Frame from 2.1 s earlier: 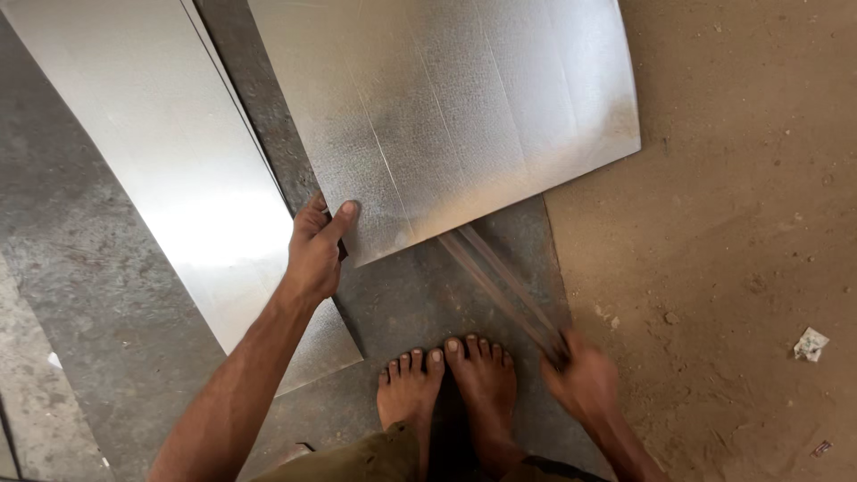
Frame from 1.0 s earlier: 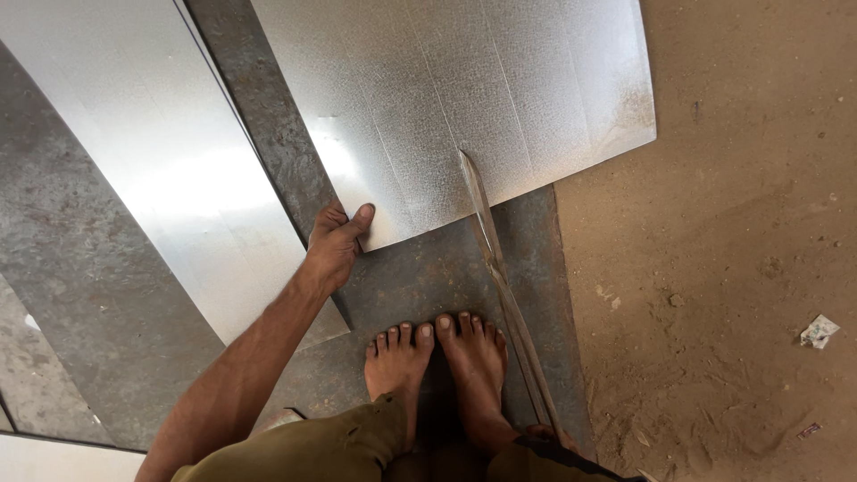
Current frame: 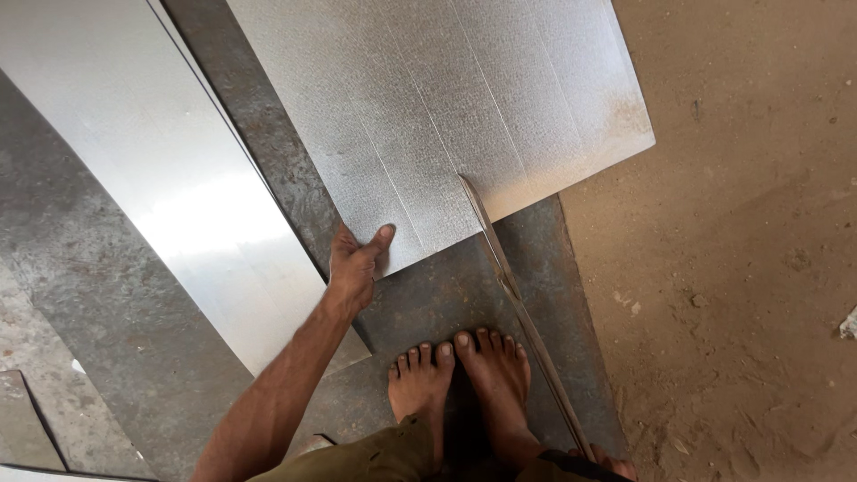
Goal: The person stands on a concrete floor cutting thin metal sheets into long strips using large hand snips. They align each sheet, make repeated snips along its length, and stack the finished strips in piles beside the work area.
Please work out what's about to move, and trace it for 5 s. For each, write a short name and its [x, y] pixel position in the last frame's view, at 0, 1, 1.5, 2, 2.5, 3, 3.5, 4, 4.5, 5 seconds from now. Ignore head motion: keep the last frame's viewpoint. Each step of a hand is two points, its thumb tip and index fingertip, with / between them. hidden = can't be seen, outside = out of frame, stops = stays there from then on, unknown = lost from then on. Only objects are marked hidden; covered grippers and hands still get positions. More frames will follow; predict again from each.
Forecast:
large metal hand snips: [516, 301] [508, 266] [492, 241] [475, 208] [458, 174] [417, 123] [384, 80] [370, 62] [336, 24] [387, 176]
scribed metal sheet: [449, 107] [457, 130] [459, 141] [450, 135] [447, 124] [447, 133] [447, 136] [456, 129] [512, 97] [512, 97]
wide cut metal strip: hidden hidden hidden hidden hidden hidden hidden hidden [359, 204] [242, 193]
left hand: [390, 229]/[379, 206] [418, 319]/[411, 326] [411, 296]/[403, 282] [415, 299]/[409, 283] [421, 299]/[416, 285] [412, 313]/[415, 300] [412, 319]/[412, 294] [409, 313]/[409, 291] [392, 325]/[392, 300] [264, 307]/[251, 288]
right hand: [469, 345]/[473, 342] [570, 415]/[573, 401] [575, 400]/[574, 381] [547, 362]/[560, 347] [555, 359]/[558, 335] [516, 304]/[531, 283] [499, 252]/[490, 250] [478, 248]/[483, 249] [434, 203]/[450, 207] [473, 323]/[508, 297]

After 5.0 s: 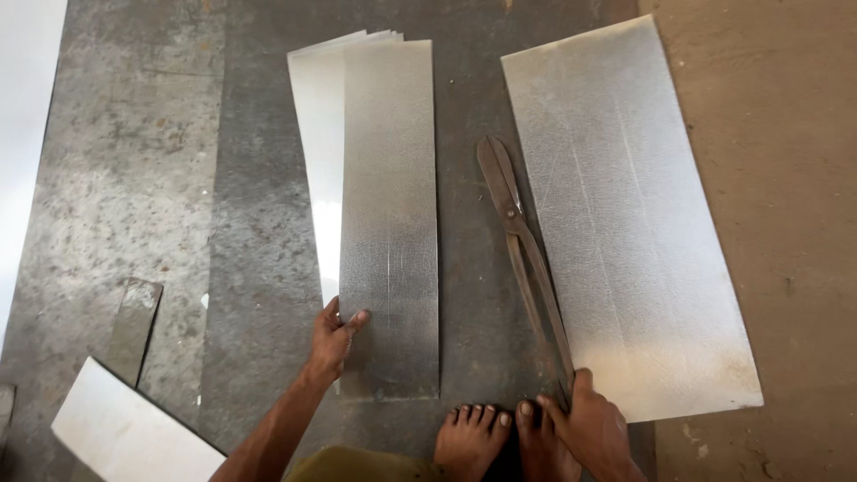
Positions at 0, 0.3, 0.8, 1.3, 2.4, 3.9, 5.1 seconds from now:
large metal hand snips: [522, 244] [519, 266] [519, 266] [519, 266] [603, 354] stops
scribed metal sheet: [627, 228] [618, 220] [626, 221] [521, 195] [539, 179] [543, 186] [542, 208]
wide cut metal strip: [390, 221] [376, 217] [365, 201] stops
left hand: [365, 313]/[358, 295] [360, 319]/[345, 314] [510, 388]/[503, 335] [478, 325]/[479, 317] [498, 253]/[496, 250] [500, 255]/[495, 250] [506, 310]/[489, 288]
right hand: [538, 400]/[575, 390] [650, 334]/[722, 306] [784, 279]/[766, 289] [595, 402]/[596, 405] outside outside outside

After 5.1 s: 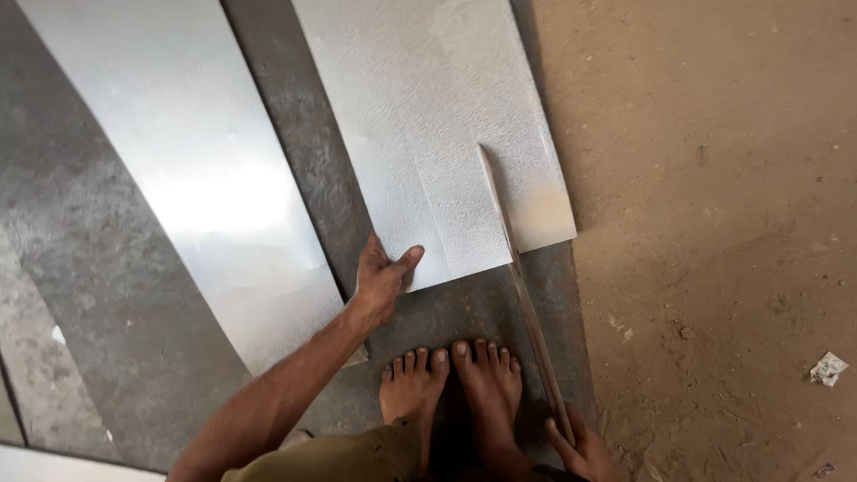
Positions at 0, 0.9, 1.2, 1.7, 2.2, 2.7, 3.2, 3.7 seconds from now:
large metal hand snips: [520, 278] [522, 272] [510, 235] [510, 240] [503, 208] [494, 175] [488, 150] [468, 80]
scribed metal sheet: [435, 120] [436, 139] [437, 140] [433, 135] [441, 151] [446, 159] [455, 162] [455, 156]
left hand: [419, 252]/[399, 228] [436, 298]/[423, 271] [440, 330]/[434, 302] [426, 274]/[416, 255] [435, 308]/[433, 291] [435, 311]/[430, 285] [440, 316]/[433, 287] [433, 323]/[430, 289]
right hand: [541, 449]/[546, 415] [544, 410]/[558, 432] [537, 393]/[551, 368] [534, 392]/[545, 400] [544, 385]/[560, 360] [533, 354]/[536, 339] [525, 333]/[534, 322] [509, 288]/[512, 285]

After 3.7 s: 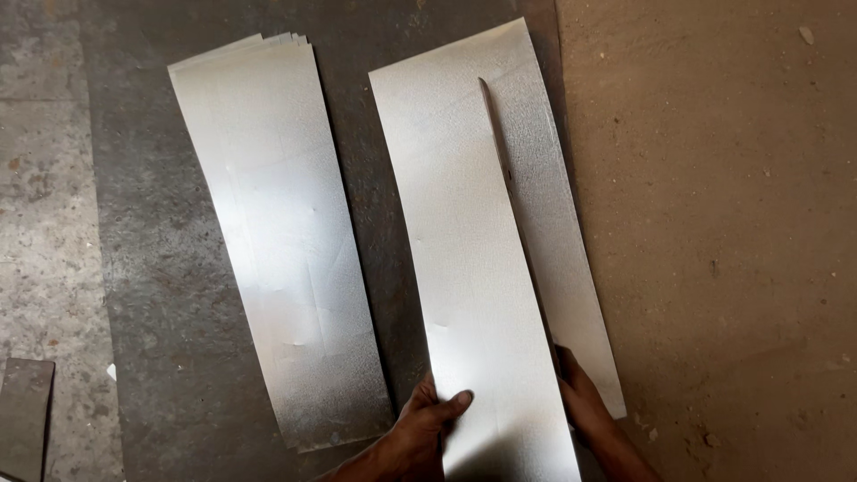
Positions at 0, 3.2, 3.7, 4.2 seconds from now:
large metal hand snips: [513, 187] [484, 231] [484, 231] [505, 300]
scribed metal sheet: [498, 248] [538, 266] [475, 157] [509, 160]
left hand: [468, 399]/[465, 365] [522, 286]/[524, 268] [487, 290]/[485, 286] [498, 264]/[498, 241]

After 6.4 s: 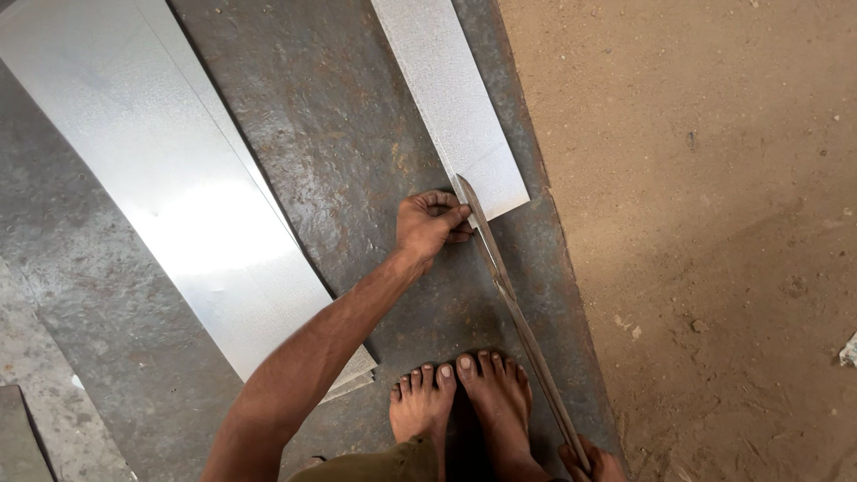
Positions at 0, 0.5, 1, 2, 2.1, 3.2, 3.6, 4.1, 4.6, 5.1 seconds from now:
large metal hand snips: [512, 301] [517, 300] [515, 300] [513, 292] [515, 294] [493, 243] [489, 232] [463, 194] [452, 161] [436, 143]
scribed metal sheet: [450, 100] [458, 121] [456, 117] [469, 153] [472, 161] [481, 174] [471, 167] [475, 178] [475, 174] [477, 171]
left hand: [466, 210]/[464, 208] [490, 254]/[487, 250] [493, 264]/[489, 261] [527, 367]/[528, 358] [508, 318]/[508, 314] [511, 311]/[509, 309] [512, 313]/[508, 313] [518, 332]/[518, 328] [510, 331]/[516, 318] [508, 323]/[506, 321]
right hand: [559, 442]/[568, 440] [570, 439]/[569, 421] [574, 431]/[578, 418] [563, 431]/[562, 406] [560, 431]/[562, 416] [552, 393]/[560, 377] [555, 376]/[556, 374] [524, 361]/[537, 345] [519, 329]/[528, 311] [508, 298]/[505, 293]

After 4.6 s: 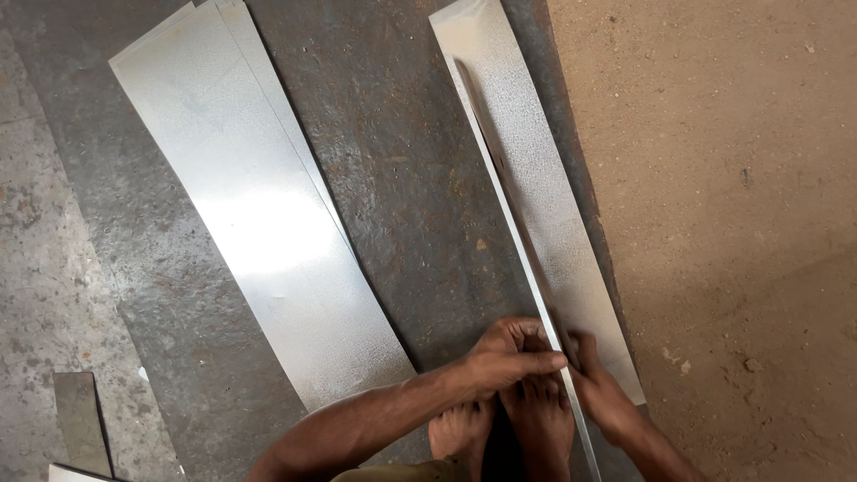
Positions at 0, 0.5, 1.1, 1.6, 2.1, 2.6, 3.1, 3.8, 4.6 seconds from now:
large metal hand snips: [509, 187] [499, 171] [484, 197] [453, 259] stops
scribed metal sheet: [538, 201] [538, 198] [512, 241] [512, 241] [394, 267] [287, 291] [233, 317] [160, 386] outside
wide cut metal strip: [257, 214] [257, 214] [257, 214] [257, 214] [257, 214] [257, 214] [258, 268] [156, 308] [279, 307]
thin metal offcut: hidden hidden [455, 243] outside outside hidden hidden hidden hidden
left hand: [559, 354]/[564, 342] [555, 347]/[552, 344] [485, 311]/[484, 307] outside outside [303, 451]/[282, 439] [332, 349]/[295, 363] [141, 422]/[109, 411] [322, 388]/[324, 382]
right hand: [561, 355]/[569, 338] [552, 323]/[548, 318] [529, 309]/[549, 313] [543, 265]/[559, 261] [449, 258]/[456, 261] [366, 275]/[369, 277] [381, 350]/[386, 292] [392, 367]/[386, 324] [364, 339]/[371, 331]

